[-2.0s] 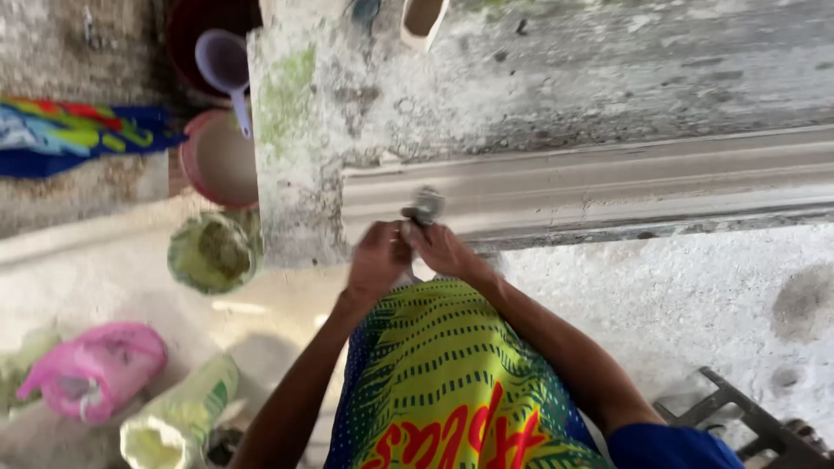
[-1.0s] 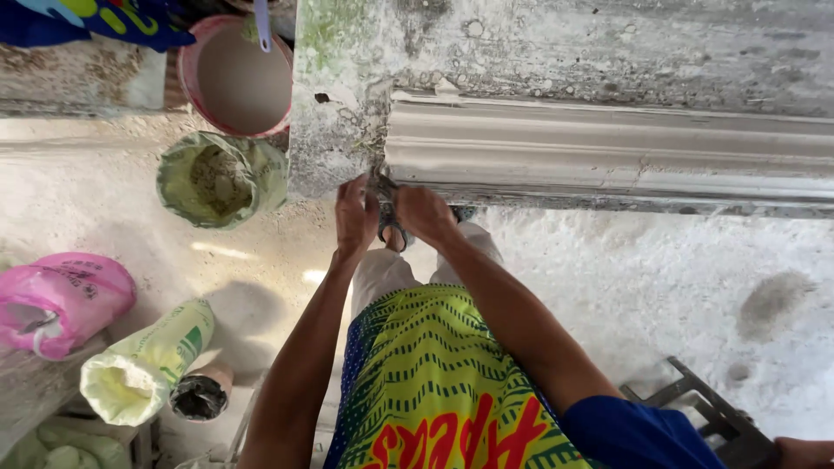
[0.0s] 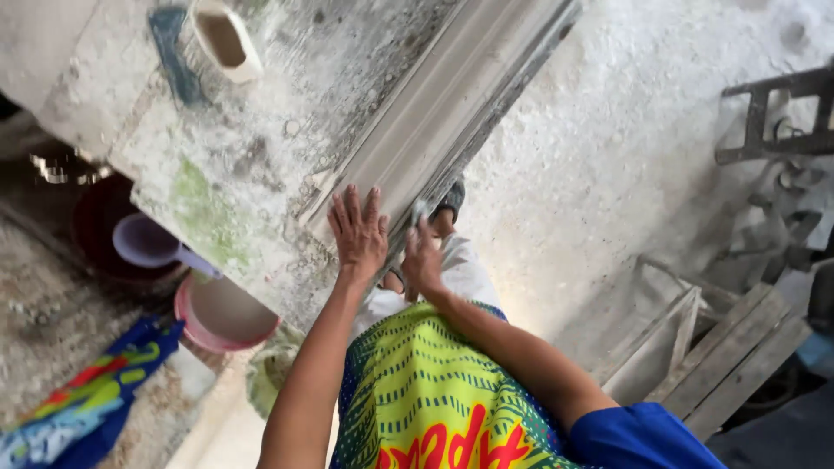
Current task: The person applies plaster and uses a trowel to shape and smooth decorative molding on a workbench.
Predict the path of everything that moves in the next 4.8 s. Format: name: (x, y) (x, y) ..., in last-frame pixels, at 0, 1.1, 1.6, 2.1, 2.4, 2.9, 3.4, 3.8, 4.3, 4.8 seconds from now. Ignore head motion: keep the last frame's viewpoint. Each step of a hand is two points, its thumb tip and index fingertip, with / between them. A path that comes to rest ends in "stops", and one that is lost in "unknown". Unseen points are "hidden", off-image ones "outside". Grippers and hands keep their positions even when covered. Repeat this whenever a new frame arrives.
small metal scraper trowel: (418, 232) (520, 78) (575, 8) outside outside outside outside outside outside outside
left hand: (386, 216)/(376, 188) (446, 121)/(429, 78) (471, 99)/(458, 61) (530, 29)/outside (529, 36)/outside outside outside outside outside outside
right hand: (409, 233)/(424, 214) (521, 69)/(521, 66) outside outside outside outside outside outside outside outside

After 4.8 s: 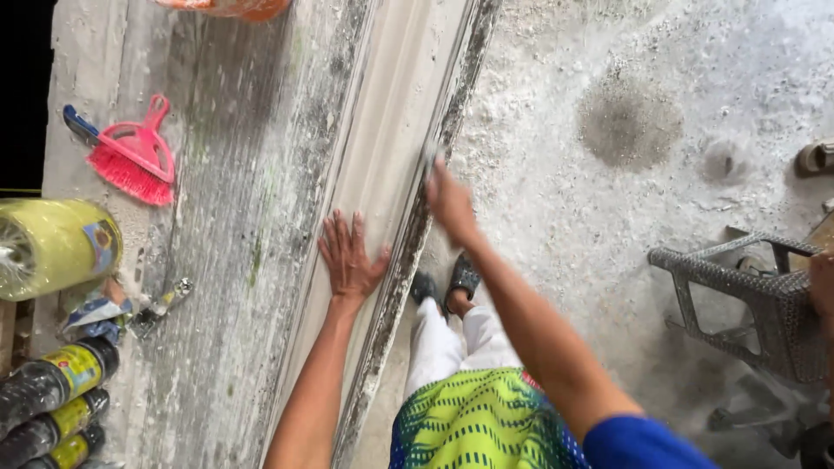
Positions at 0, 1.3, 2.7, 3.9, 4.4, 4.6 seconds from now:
small metal scraper trowel: (435, 172) (487, 16) outside outside outside outside
left hand: (387, 244)/(355, 210) (436, 56)/(395, 10) outside outside outside outside
right hand: (430, 166)/(437, 146) (482, 25)/outside outside outside outside outside

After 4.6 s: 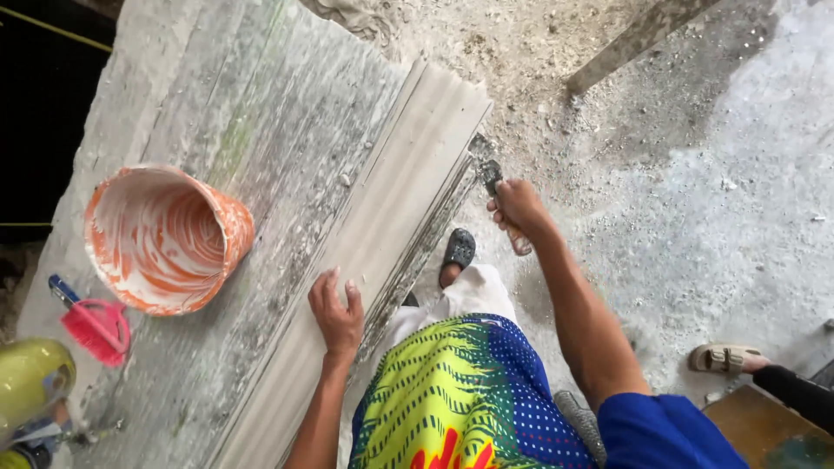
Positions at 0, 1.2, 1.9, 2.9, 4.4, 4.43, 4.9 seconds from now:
small metal scraper trowel: (499, 198) (466, 174) (479, 152) (485, 158) (532, 148) (535, 147) (441, 226)
left hand: (351, 288)/(335, 273) (333, 267)/(298, 242) (338, 199)/(298, 185) stops
right hand: (504, 184)/(495, 192) (469, 155)/(460, 162) (479, 124)/(469, 137) (494, 140)/(482, 152) (531, 152)/(526, 145) (529, 156)/(526, 147) (441, 234)/(437, 217)

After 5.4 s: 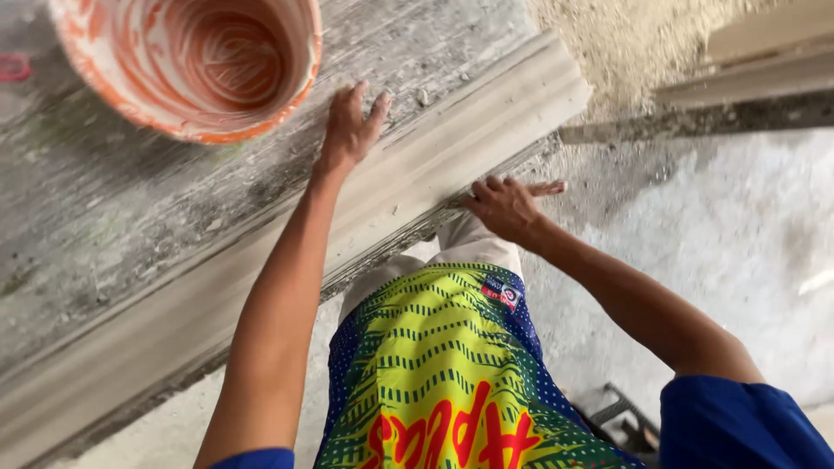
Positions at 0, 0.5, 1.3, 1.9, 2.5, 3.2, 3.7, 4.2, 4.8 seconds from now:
small metal scraper trowel: (508, 193) (656, 125) (503, 178) (613, 126) (554, 136) (559, 143) (429, 224) (429, 240) (405, 123)
left hand: (391, 105)/(364, 83) (396, 235)/(384, 227) (443, 238)/(429, 235) (454, 217)/(440, 211) (466, 213)/(452, 205) (460, 216)/(447, 209) (419, 256)/(398, 254) (387, 305)/(366, 308) (326, 308)/(306, 309)
right hand: (477, 209)/(468, 201) (631, 125)/(641, 131) (495, 191)/(490, 185) (602, 141)/(606, 128) (575, 149)/(556, 130) (562, 155)/(547, 146) (430, 233)/(414, 224) (426, 251)/(438, 241) (422, 126)/(412, 118)

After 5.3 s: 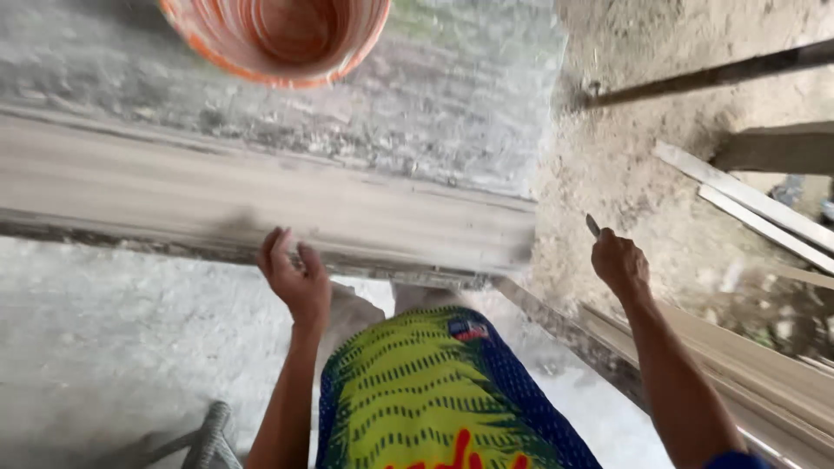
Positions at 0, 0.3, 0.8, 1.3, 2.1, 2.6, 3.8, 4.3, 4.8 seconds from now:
small metal scraper trowel: (597, 232) (433, 172) (571, 203) (612, 220) (522, 139) (441, 137) (500, 145) (475, 147) (548, 145)
left hand: (307, 234)/(293, 221) (337, 204)/(327, 187) (302, 204)/(291, 187) (292, 203)/(281, 186) (273, 207)/(262, 190) (289, 197)/(279, 179) (199, 258)/(187, 245) (234, 233)/(223, 218) (260, 251)/(250, 235)
right hand: (601, 238)/(603, 239) (435, 185)/(436, 175) (582, 205)/(576, 203) (613, 219)/(611, 221) (537, 127)/(520, 125) (446, 148)/(440, 121) (508, 136)/(517, 114) (480, 122)/(469, 131) (576, 114)/(572, 124)

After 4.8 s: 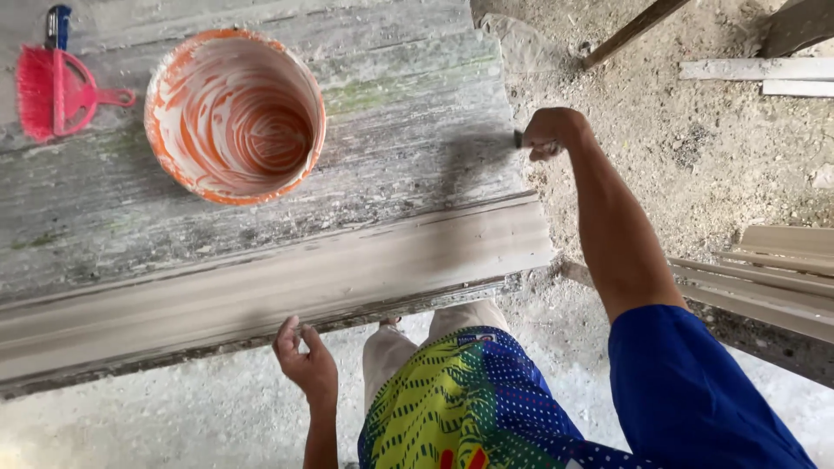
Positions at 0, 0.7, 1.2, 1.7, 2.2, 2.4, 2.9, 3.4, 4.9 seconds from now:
small metal scraper trowel: (530, 141) (457, 210) (558, 193) (420, 213) (477, 196) (382, 222) (229, 246) (99, 272) outside
left hand: (307, 328)/(295, 318) (325, 313)/(316, 303) (330, 311)/(320, 303) (282, 323)/(260, 346) (251, 322)/(263, 347) (251, 326)/(265, 350) (211, 339)/(230, 351) (139, 355)/(195, 323) outside
right hand: (543, 103)/(545, 113) (479, 229)/(468, 218) (559, 201)/(537, 183) (415, 223)/(406, 214) (461, 214)/(453, 206) (386, 228)/(375, 220) (226, 255)/(229, 244) (97, 280)/(104, 268) outside

